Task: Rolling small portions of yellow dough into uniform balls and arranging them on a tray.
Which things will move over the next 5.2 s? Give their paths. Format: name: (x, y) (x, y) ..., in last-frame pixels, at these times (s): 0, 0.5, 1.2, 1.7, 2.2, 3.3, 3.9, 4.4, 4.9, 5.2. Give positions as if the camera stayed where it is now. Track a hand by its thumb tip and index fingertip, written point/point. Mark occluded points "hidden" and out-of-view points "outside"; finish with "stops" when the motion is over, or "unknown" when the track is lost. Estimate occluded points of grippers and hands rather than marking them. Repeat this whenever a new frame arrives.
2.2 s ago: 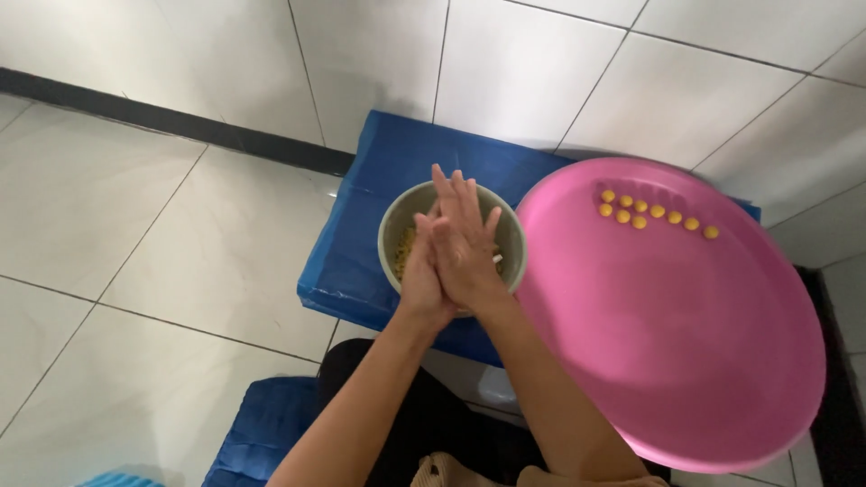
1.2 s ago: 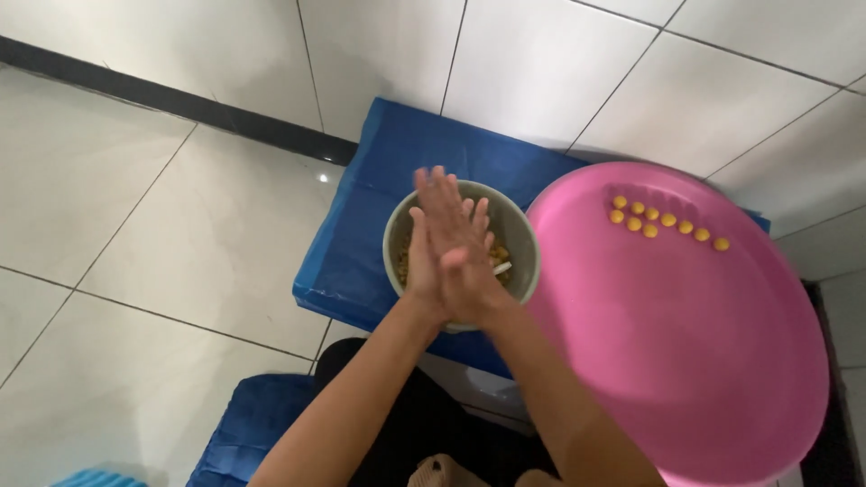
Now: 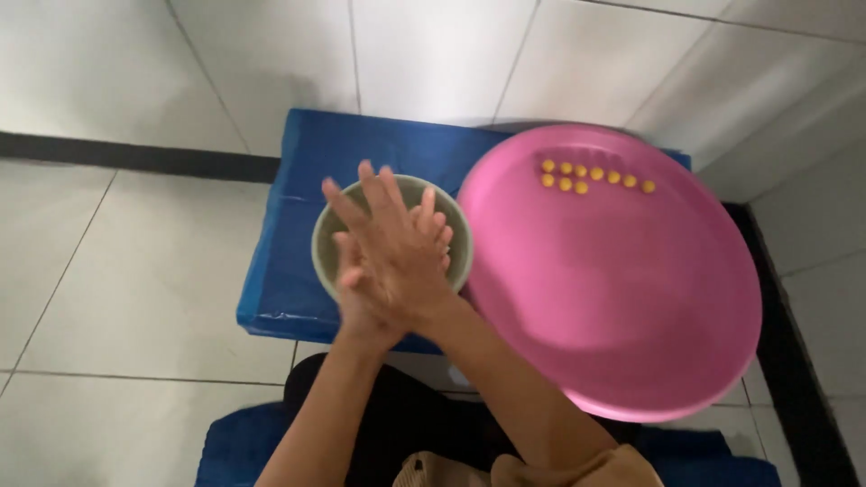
small yellow dough ball: hidden hidden hidden (393, 269) hidden (403, 314) hidden hidden (462, 413) hidden
left hand: (318, 272)/(342, 211) (342, 211)/(404, 194) (309, 284)/(315, 202) (334, 223)/(401, 192) (302, 213)/(373, 182) (333, 255)/(424, 225) (354, 378)/(452, 340) (378, 406)/(476, 377) (400, 348)/(486, 330) (418, 405)/(466, 335)
right hand: (358, 268)/(354, 170) (428, 244)/(380, 168) (342, 325)/(316, 199) (442, 211)/(403, 132) (351, 292)/(351, 189) (516, 286)/(443, 167) outside/(359, 420) outside/(400, 405) (638, 410)/(555, 292) outside/(511, 336)

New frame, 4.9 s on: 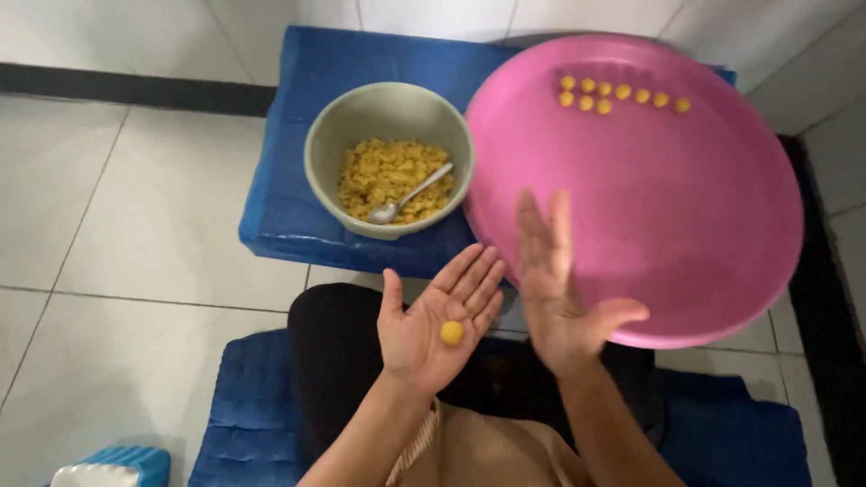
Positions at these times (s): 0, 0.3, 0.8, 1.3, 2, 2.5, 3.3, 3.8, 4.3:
left hand: (390, 268)/(480, 251) (397, 312)/(452, 247) (397, 301)/(453, 269) (369, 307)/(424, 257) (373, 313)/(451, 271) (372, 318)/(425, 288) (411, 226)/(516, 209) (374, 267)/(448, 183) (431, 220)/(518, 197)
right hand: (632, 320)/(552, 204) (532, 385)/(496, 240) (410, 456)/(364, 330) (449, 387)/(426, 266) (376, 356)/(419, 300) (374, 389)/(343, 336) (470, 355)/(438, 210) (465, 343)/(459, 174) (506, 288)/(486, 167)

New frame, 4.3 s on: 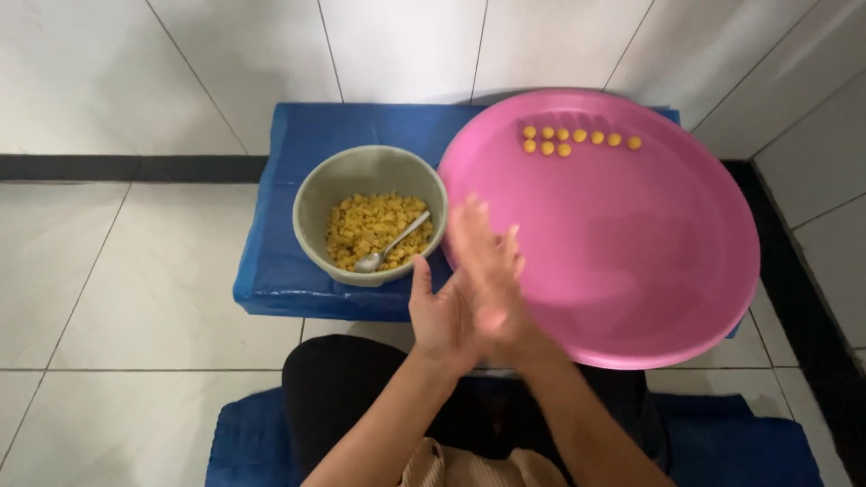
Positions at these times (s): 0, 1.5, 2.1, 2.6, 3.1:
small yellow dough ball: hidden hidden (546, 271) (516, 266) (484, 260)
left hand: (412, 260)/(490, 233) (488, 228)/(559, 216) (501, 212)/(579, 214) (462, 185)/(541, 175) (433, 201)/(501, 179)
right hand: (479, 317)/(455, 209) (524, 259)/(503, 171) (644, 246)/(589, 148) (493, 329)/(473, 207) (540, 252)/(533, 230)

